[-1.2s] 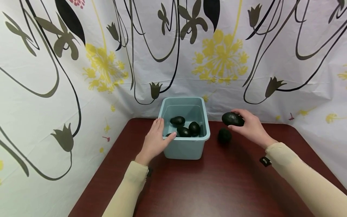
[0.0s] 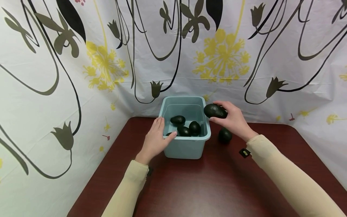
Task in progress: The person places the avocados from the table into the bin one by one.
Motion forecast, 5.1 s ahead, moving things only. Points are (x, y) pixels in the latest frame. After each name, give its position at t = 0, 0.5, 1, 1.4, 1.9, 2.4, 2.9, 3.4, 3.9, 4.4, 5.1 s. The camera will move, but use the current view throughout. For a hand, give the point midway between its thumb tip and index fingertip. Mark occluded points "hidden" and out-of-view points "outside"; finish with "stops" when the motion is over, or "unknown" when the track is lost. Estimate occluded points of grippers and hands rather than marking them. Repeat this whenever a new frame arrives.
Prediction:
dark green avocado: (215, 112) (205, 111) (196, 116) (191, 119) (183, 128) stops
right hand: (215, 111) (204, 111) (196, 116) (191, 119) (190, 120) (191, 120) (193, 119) (197, 117) (206, 115) (218, 117) (225, 128)

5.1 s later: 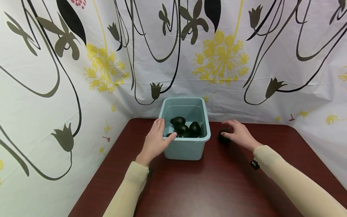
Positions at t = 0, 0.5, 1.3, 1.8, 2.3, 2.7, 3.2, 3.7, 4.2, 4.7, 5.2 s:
dark green avocado: (224, 136) (225, 136) (224, 135) (223, 133) (224, 134) (226, 130) (226, 127) (223, 120) (221, 115) (219, 113) (212, 112)
right hand: (225, 129) (227, 133) (226, 134) (224, 133) (225, 134) (227, 130) (227, 127) (224, 120) (224, 115) (222, 112) (214, 111)

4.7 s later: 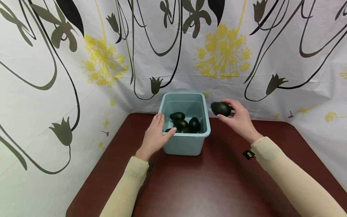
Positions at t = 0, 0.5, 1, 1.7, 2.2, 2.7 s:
dark green avocado: (221, 109) (213, 108) (206, 111) (200, 112) (195, 124) (195, 124)
right hand: (223, 108) (215, 107) (208, 110) (200, 111) stops

